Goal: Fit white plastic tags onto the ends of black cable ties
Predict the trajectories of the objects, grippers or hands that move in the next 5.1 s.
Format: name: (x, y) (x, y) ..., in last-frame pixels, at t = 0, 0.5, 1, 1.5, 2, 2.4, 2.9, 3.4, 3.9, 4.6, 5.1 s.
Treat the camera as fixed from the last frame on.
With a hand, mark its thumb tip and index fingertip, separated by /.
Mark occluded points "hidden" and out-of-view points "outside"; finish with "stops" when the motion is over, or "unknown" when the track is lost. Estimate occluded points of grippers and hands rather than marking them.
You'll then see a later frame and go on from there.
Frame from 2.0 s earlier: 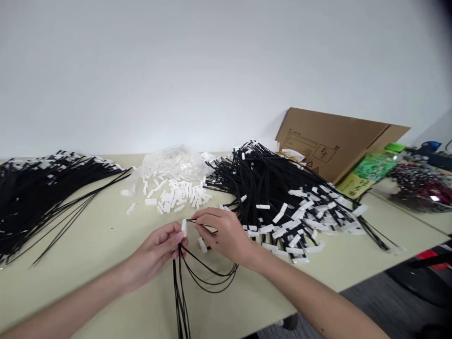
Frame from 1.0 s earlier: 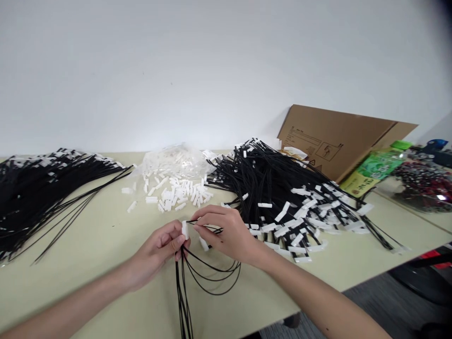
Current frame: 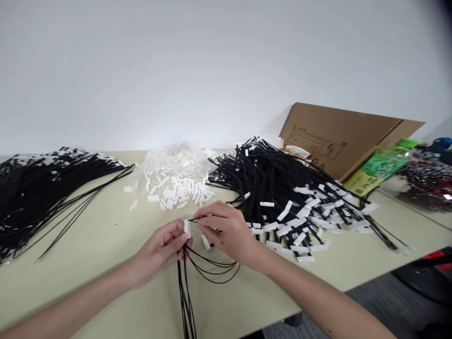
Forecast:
bunch of black cables: (197, 268) (197, 270) (191, 278) (186, 282) (185, 282) (184, 285) (183, 285) (186, 284) (184, 283) (184, 289) (183, 290)
left hand: (190, 235)/(186, 245) (190, 236)/(186, 246) (188, 234)/(182, 242) (186, 230)/(179, 240) (187, 233)/(178, 240) (186, 234)/(178, 241) (185, 231)/(177, 240) (184, 224)/(180, 241) (185, 227)/(178, 244) stops
right hand: (202, 223)/(197, 231) (204, 224)/(199, 232) (204, 229)/(199, 232) (204, 226)/(201, 235) (201, 231)/(199, 234) (200, 233)/(199, 237) (202, 228)/(196, 234) (203, 229)/(194, 235) (199, 234)/(199, 239) stops

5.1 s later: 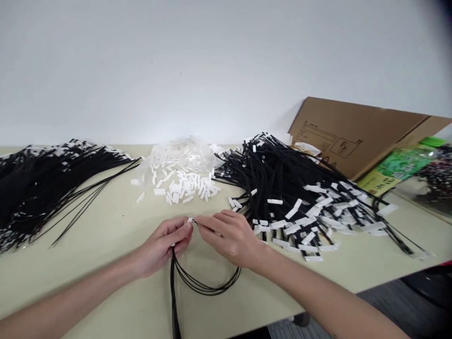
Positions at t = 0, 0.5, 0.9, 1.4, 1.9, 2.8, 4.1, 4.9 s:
white plastic tag: (190, 220) (190, 224) (191, 227) (194, 229) stops
left hand: (193, 223)/(183, 240) (192, 227)/(185, 243) (190, 233)/(183, 249) (192, 234)/(186, 250) (191, 231)/(184, 248) (193, 230)/(184, 246) (193, 227)/(187, 245) (194, 233)/(186, 248)

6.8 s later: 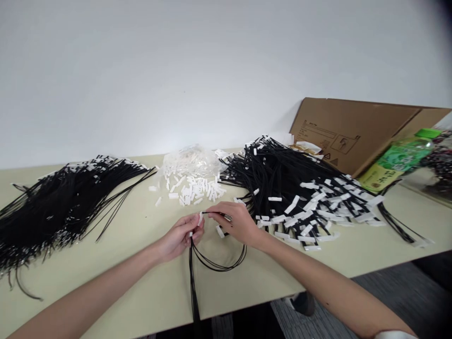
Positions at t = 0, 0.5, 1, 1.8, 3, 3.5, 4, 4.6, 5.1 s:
bunch of black cables: (203, 261) (204, 250) (203, 249) (202, 232) (206, 236) (208, 240) (201, 244) (204, 233) (203, 232)
white plastic tag: (201, 218) (193, 210) (192, 210) (195, 212) (197, 212) (202, 216) (196, 209) stops
left hand: (202, 214)/(200, 228) (194, 204)/(196, 216) (194, 203)/(196, 214) (196, 206)/(197, 221) (200, 210)/(200, 224) (204, 218)/(204, 231) (198, 208)/(199, 218) (197, 208)/(197, 221) (196, 208)/(196, 221)
right hand: (212, 214)/(206, 214) (206, 232)/(197, 230) (205, 227)/(198, 226) (250, 178)/(243, 170) (217, 212)/(213, 215) (213, 220)/(210, 225) (210, 230)/(199, 228) (223, 200)/(215, 202) (225, 204)/(219, 203)

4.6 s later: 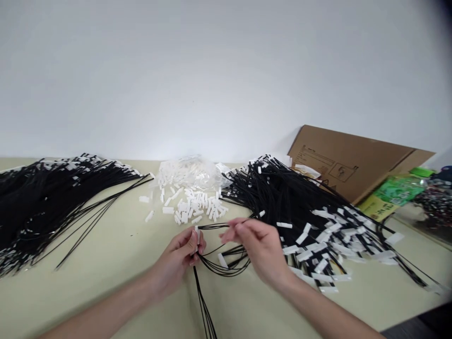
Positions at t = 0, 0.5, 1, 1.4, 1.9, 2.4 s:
right hand: (237, 226)/(227, 227) (238, 231)/(232, 229) (233, 240)/(230, 246) (235, 237)/(231, 247) (234, 236)/(236, 254) (236, 237)/(236, 256)

